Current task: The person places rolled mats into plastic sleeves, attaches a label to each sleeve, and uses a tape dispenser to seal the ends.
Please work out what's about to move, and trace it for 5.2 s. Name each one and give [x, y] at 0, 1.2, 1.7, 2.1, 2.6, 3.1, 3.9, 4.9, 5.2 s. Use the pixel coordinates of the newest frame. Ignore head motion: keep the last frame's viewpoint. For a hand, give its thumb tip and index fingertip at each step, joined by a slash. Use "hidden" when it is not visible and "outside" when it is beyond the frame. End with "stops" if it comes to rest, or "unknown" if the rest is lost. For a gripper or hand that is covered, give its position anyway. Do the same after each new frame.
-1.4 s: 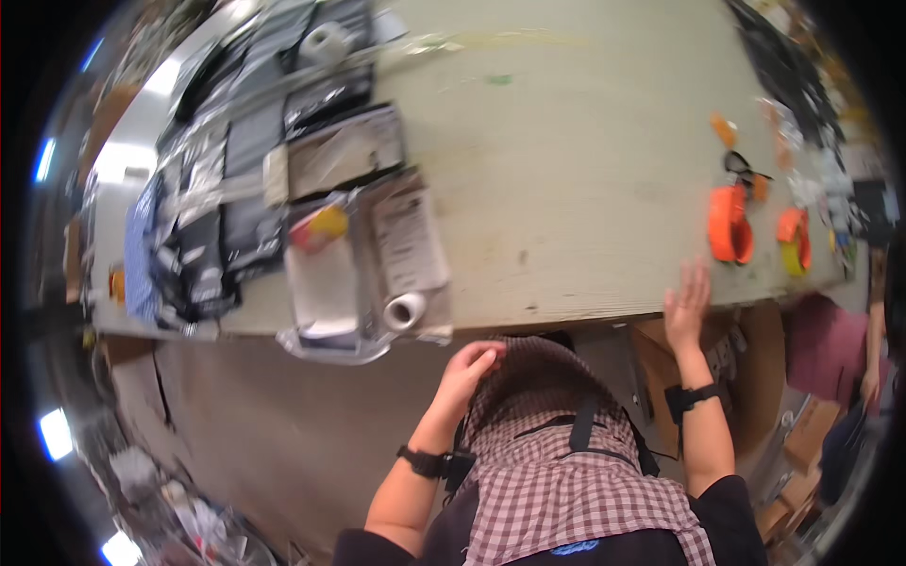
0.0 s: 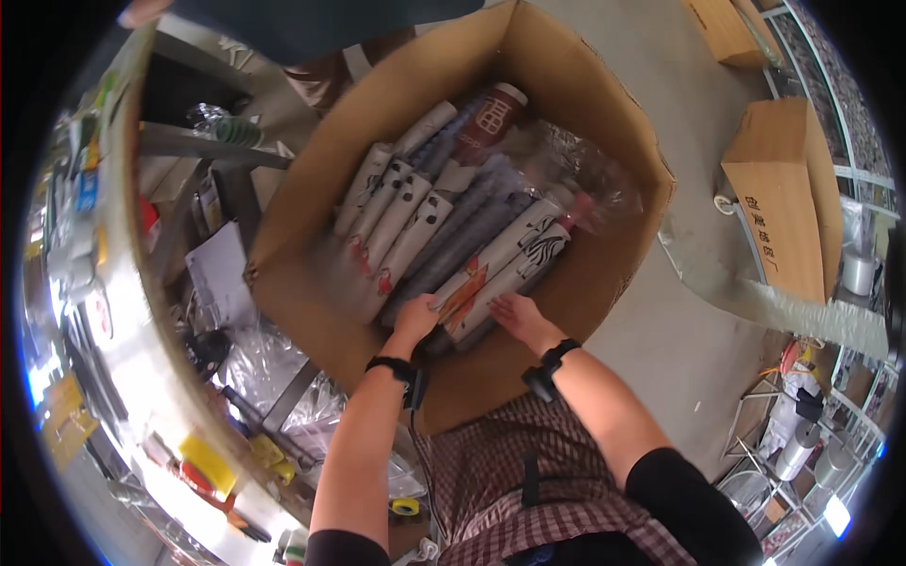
white rolled mat with animal print: [493, 265] [393, 407] outside [313, 544] [280, 538] outside outside outside outside
long gray plastic sleeve: hidden hidden hidden hidden outside outside outside outside [239, 559]
left hand: [433, 306]/[434, 293] [431, 514]/[453, 472] outside/[370, 565] outside outside outside outside outside [308, 564]/[304, 561]
right hand: [500, 293]/[494, 293] [399, 393]/[372, 406] outside [340, 544]/[307, 556] [333, 537]/[296, 549] outside outside outside outside

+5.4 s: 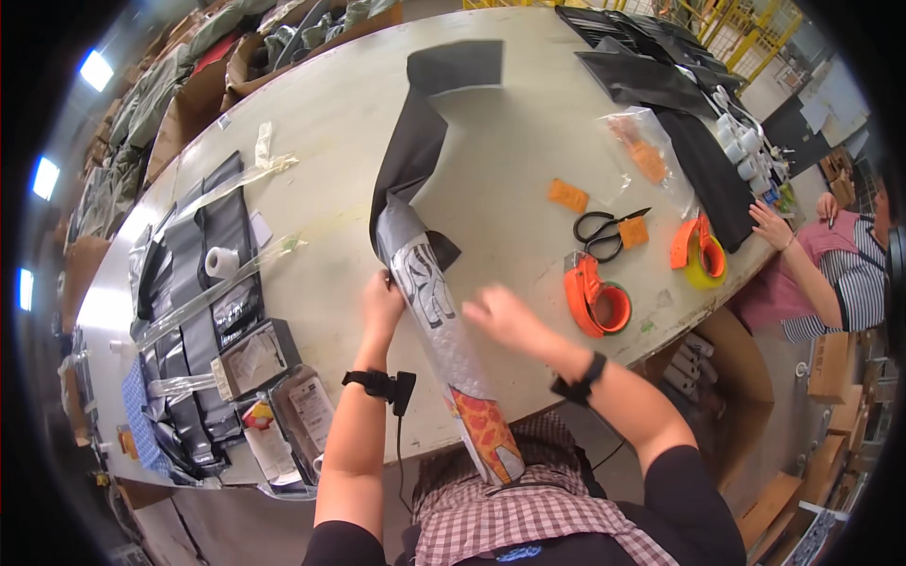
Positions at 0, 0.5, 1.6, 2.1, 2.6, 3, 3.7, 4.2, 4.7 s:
white rolled mat with animal print: [450, 347] [475, 423] hidden hidden hidden hidden hidden hidden hidden
long gray plastic sleeve: [416, 139] [404, 276] [407, 255] [407, 253] [409, 257] stops
small white paper slip: hidden hidden [278, 446] [278, 446] [275, 444] [274, 442] [278, 444] [480, 408] [490, 377]
left hand: [391, 276]/[392, 271] [438, 421]/[434, 413] [289, 428]/[282, 432] [299, 427]/[287, 429] [299, 431]/[291, 431] [297, 432]/[288, 428] [292, 429]/[288, 426] [457, 395]/[449, 388] [445, 379]/[416, 350]
right hand: [464, 308]/[480, 298] [493, 400]/[488, 391] [494, 395]/[468, 381] [493, 394]/[469, 378] [493, 396]/[470, 378] [493, 397]/[470, 379] [495, 398]/[471, 378] [514, 395]/[515, 403] [488, 391]/[492, 376]

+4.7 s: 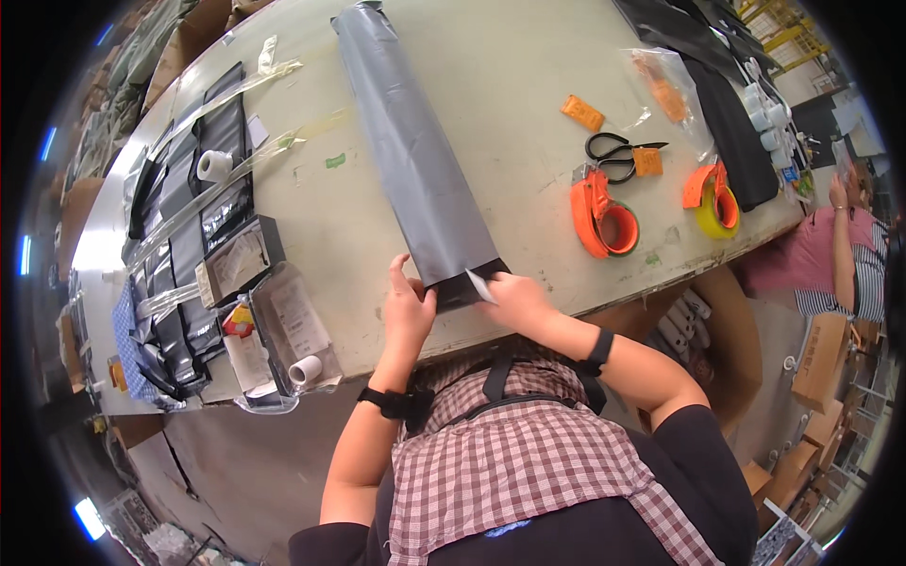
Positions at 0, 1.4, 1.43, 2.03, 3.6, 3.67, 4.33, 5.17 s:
long gray plastic sleeve: [411, 156] [410, 156] [412, 158] [402, 173] [418, 190] [417, 189] [414, 196] [395, 179]
small orange packet: [582, 112] [496, 297] [493, 309] [453, 319] hidden hidden hidden hidden
left hand: [433, 289]/[405, 256] [435, 282]/[428, 287] [436, 282]/[429, 286] [433, 307]/[425, 312] [466, 347]/[462, 341] [439, 376]/[433, 373] [483, 324]/[481, 315] [423, 234]/[425, 199]
right hand: [477, 305]/[483, 289] [507, 256]/[512, 271] [498, 282]/[502, 294] [446, 323]/[446, 320] [492, 300]/[487, 315] [499, 300]/[495, 314] [488, 300]/[483, 316] [465, 306]/[446, 300]

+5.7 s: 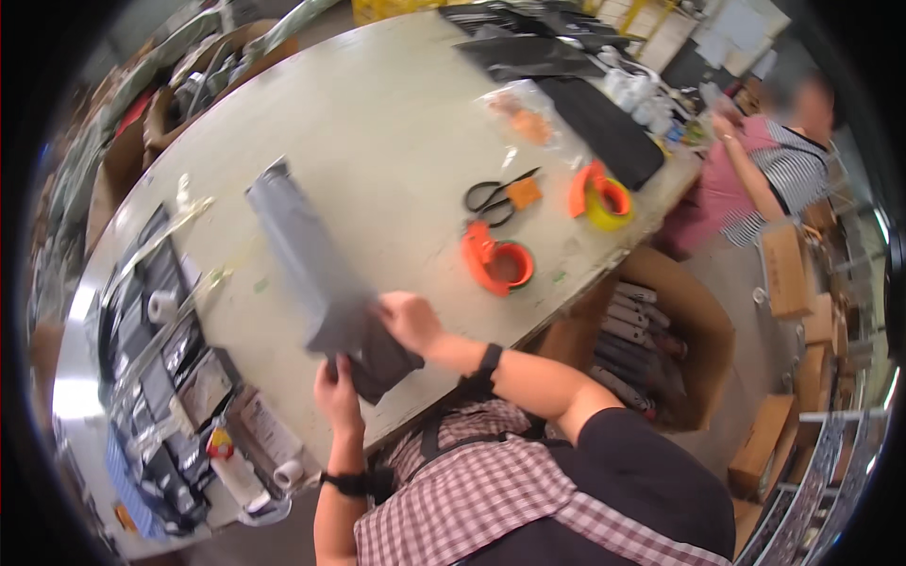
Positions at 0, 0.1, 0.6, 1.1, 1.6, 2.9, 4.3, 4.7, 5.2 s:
long gray plastic sleeve: [326, 283] [334, 279] [325, 273] [328, 265] [346, 315] [344, 307] stops
white shipping label: [266, 427] [266, 427] [266, 427] [266, 427] hidden [334, 358] [343, 385] [351, 408] [341, 295]
left hand: [345, 353]/[346, 350] [326, 337]/[337, 335] [323, 326]/[334, 340] [363, 345]/[348, 329] [283, 404]/[267, 413] [369, 394]/[367, 395] [356, 398]/[360, 401] [363, 418]/[365, 419] outside
right hand: [374, 301]/[389, 307] [378, 291]/[397, 299] [369, 291]/[386, 310] [335, 290]/[316, 255] [373, 365]/[357, 326] [347, 345]/[352, 340] [356, 402]/[361, 396] [363, 406]/[372, 415] [377, 282]/[344, 285]

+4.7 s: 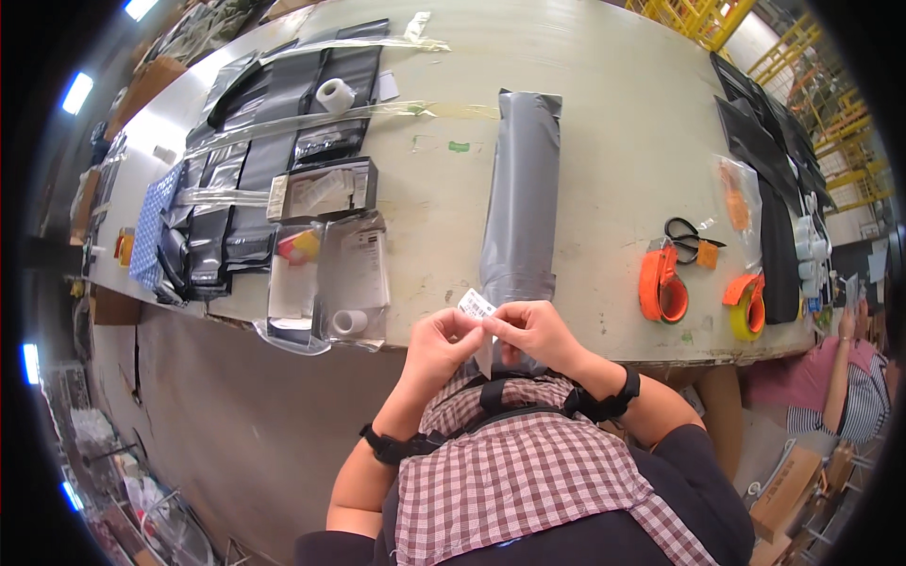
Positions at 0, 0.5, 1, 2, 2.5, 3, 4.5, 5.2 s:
long gray plastic sleeve: [522, 224] [522, 224] [515, 223] [518, 302] [498, 285] [433, 271] [597, 330] hidden
white shipping label: [478, 310] [533, 212] [512, 216] [516, 304] [499, 279] hidden hidden hidden
orange tape dispenser with green-printed tape: [662, 284] [662, 284] [662, 284] [528, 415] [529, 391] [455, 388] [671, 308] [671, 308]
left hand: [479, 327]/[476, 329] [344, 489]/[337, 488] [530, 254]/[522, 213] [486, 375]/[500, 378] [448, 369]/[430, 361] [427, 401]/[384, 365] [569, 339]/[576, 344] [511, 354]/[515, 333]
right hand: [491, 317]/[487, 330] [566, 226]/[540, 206] [585, 292]/[577, 274] [553, 448]/[560, 427] [531, 391]/[545, 385] [457, 377]/[471, 381] [618, 476]/[602, 433] [578, 320]/[565, 296]

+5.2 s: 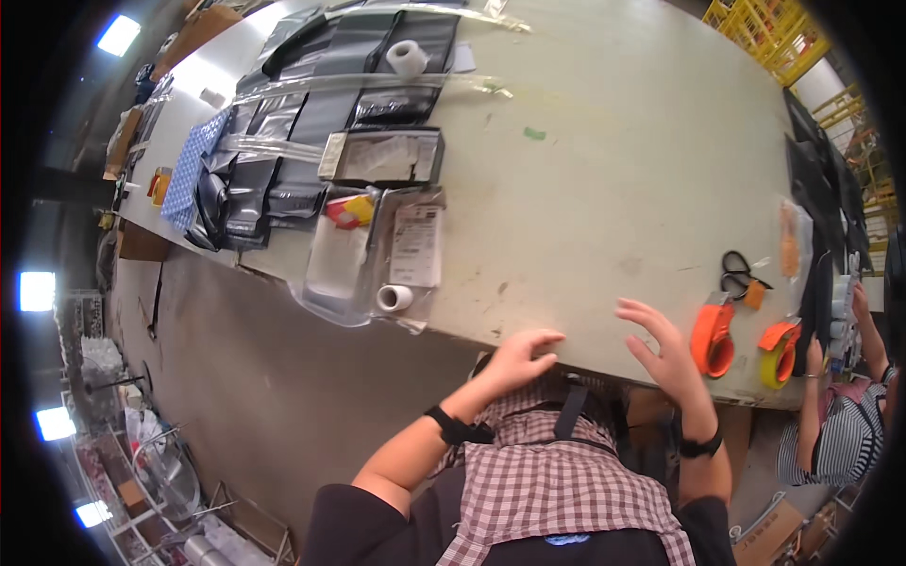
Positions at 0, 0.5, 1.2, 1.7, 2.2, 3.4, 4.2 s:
white rolled mat with animal print: hidden hidden [665, 496] [577, 453] [629, 467] [622, 460] [640, 432]
left hand: [553, 355]/[561, 333] [549, 361]/[559, 356] [704, 456]/[701, 452] [646, 409]/[645, 404] [643, 465]/[632, 454] [659, 420]/[672, 418] [692, 404]/[691, 392]
right hand: [631, 337]/[623, 310] [598, 448]/[601, 436] [666, 518]/[668, 512] [592, 457]/[577, 458] [642, 483]/[648, 465] [636, 456]/[626, 453] [662, 431]/[652, 426]

